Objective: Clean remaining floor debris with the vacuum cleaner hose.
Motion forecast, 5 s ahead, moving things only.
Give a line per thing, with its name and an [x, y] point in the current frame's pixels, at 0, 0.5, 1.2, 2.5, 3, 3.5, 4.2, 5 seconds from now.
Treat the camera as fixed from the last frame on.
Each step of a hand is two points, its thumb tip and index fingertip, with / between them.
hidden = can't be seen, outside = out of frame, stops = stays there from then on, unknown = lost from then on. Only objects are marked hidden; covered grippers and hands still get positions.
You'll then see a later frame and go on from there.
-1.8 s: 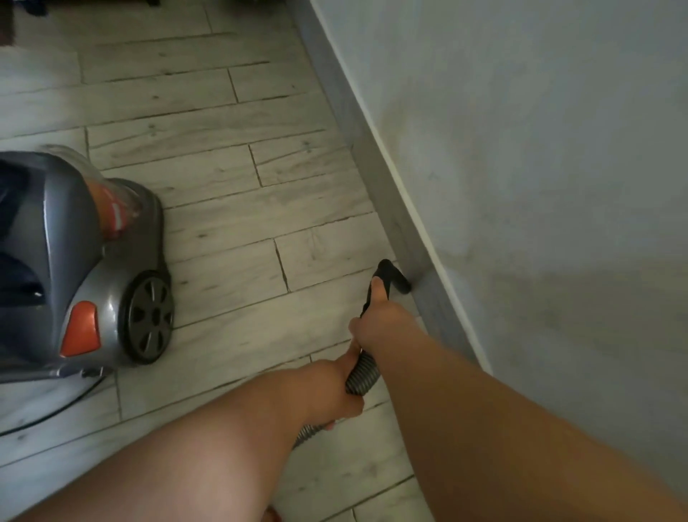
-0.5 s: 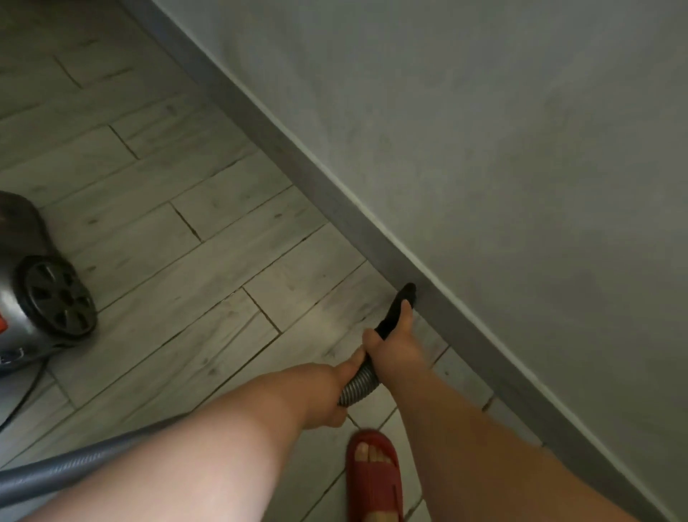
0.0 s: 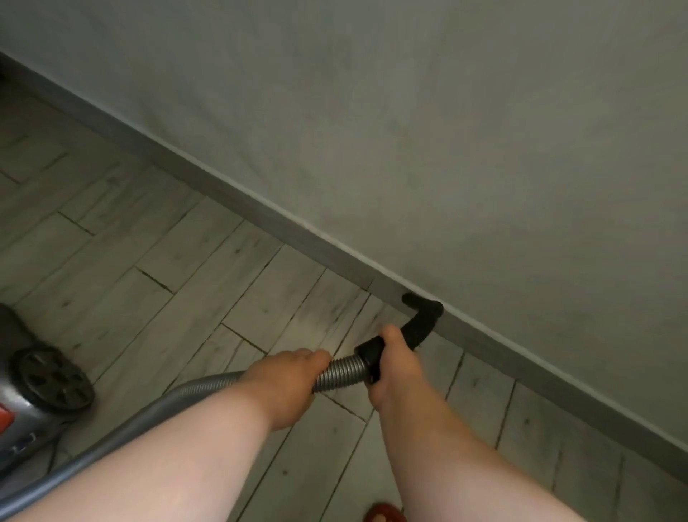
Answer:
gray ribbed vacuum hose with black nozzle: [360, 366] [375, 357] [191, 258] [9, 105] outside outside outside outside
left hand: [313, 385]/[327, 362] [322, 360]/[335, 342] [137, 269]/[148, 248] outside outside outside outside outside
right hand: [374, 330]/[382, 340] [406, 328]/[403, 342] [218, 234]/[225, 250] outside/[32, 83] outside outside outside outside

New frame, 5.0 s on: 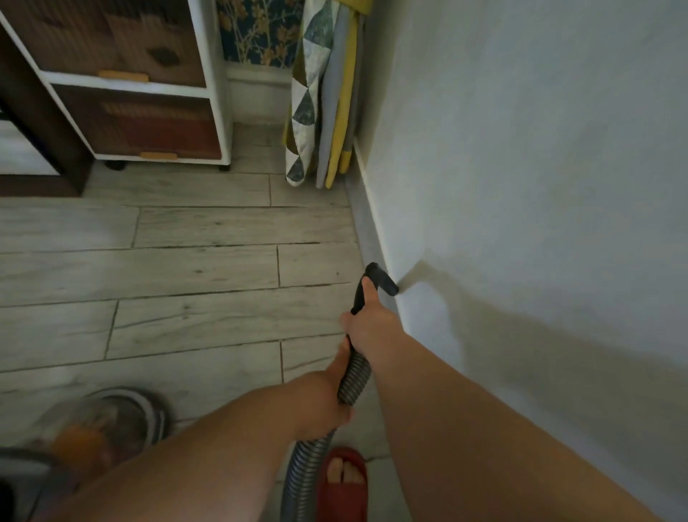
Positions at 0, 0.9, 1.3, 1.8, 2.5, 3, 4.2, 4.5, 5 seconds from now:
gray ribbed vacuum hose with black nozzle: [359, 361] outside outside outside outside hidden hidden hidden hidden
left hand: [358, 410]/[348, 332] outside outside outside outside unknown
right hand: [347, 315]/[369, 275] outside/[422, 499] outside outside outside outside unknown

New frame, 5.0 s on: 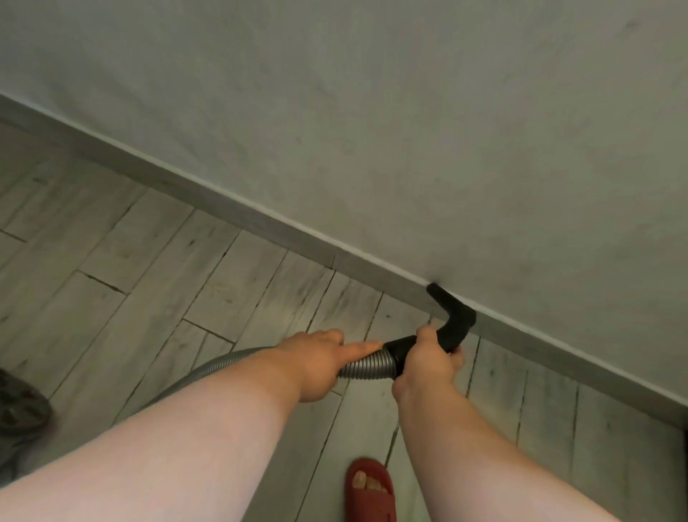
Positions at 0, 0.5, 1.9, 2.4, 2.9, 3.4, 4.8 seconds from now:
gray ribbed vacuum hose with black nozzle: [389, 362] [315, 355] [117, 245] [17, 186] [30, 156] [67, 185] [7, 151]
left hand: [335, 366]/[382, 332] [269, 356]/[307, 324] [69, 254]/[90, 218] outside [47, 174]/[10, 158] [80, 204]/[53, 187] [27, 172]/outside
right hand: [419, 333]/[452, 341] [348, 331]/[382, 341] [148, 225]/[186, 238] [17, 157]/[68, 152] outside [38, 171]/[40, 137] outside

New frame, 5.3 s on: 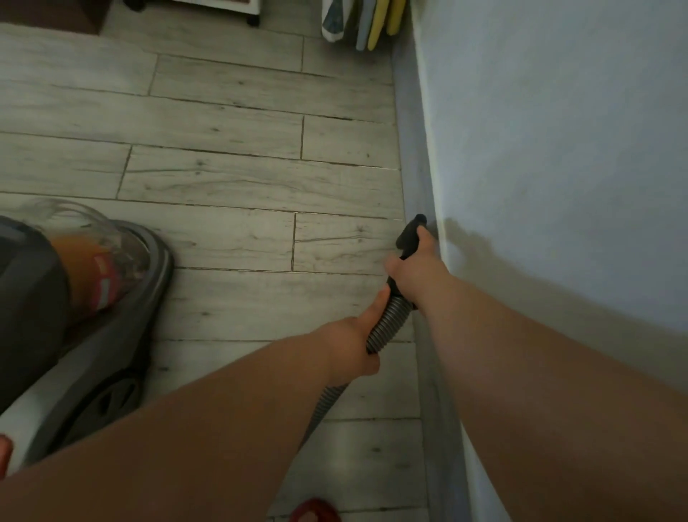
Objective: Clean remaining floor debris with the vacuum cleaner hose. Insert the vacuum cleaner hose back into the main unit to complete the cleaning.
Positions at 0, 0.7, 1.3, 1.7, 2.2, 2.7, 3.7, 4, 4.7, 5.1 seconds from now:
gray ribbed vacuum hose with black nozzle: [400, 303] outside outside outside hidden hidden outside outside outside outside
left hand: [380, 358]/[385, 281] outside outside outside unknown
right hand: [390, 260]/[424, 226] [385, 516]/[438, 464] outside outside unknown

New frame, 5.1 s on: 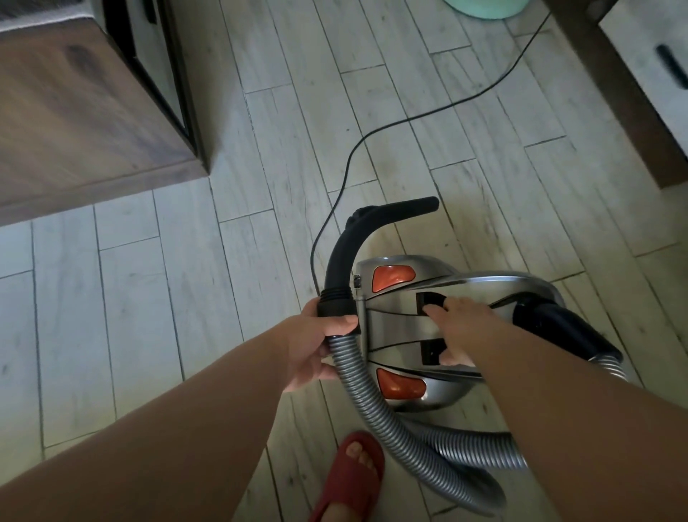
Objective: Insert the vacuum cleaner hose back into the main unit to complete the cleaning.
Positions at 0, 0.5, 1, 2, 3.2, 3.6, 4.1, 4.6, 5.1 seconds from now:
gray ribbed vacuum hose with black nozzle: [340, 330] [330, 334] [272, 342] outside outside outside outside outside outside
gray and orange canister vacuum cleaner: [462, 334] [463, 333] [413, 342] [164, 290] [106, 236] [113, 239] stops
left hand: [359, 329]/[350, 304] [349, 331]/[341, 310] [288, 343]/[286, 316] outside outside outside outside outside outside
right hand: [439, 357]/[427, 306] [456, 338]/[437, 314] [392, 349]/[389, 327] [122, 254]/[120, 263] [54, 154]/[86, 160] outside outside outside outside

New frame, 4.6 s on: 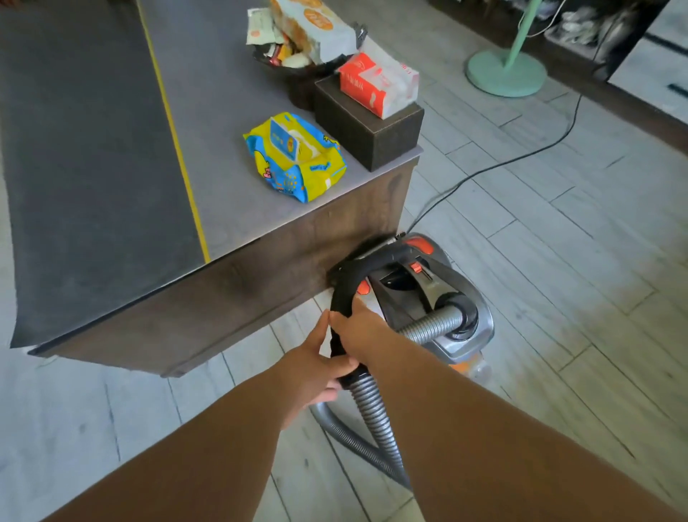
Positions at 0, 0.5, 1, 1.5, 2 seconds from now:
gray ribbed vacuum hose with black nozzle: [355, 375] [329, 402] [344, 400] stops
left hand: [362, 354]/[327, 307] [335, 379]/[310, 340] [339, 381]/[331, 348] [343, 391]/[333, 363] [353, 396]/[326, 359]
right hand: [329, 311]/[351, 299] [312, 343]/[337, 325] [329, 346]/[346, 336] [337, 348]/[352, 345] [351, 366]/[353, 353]

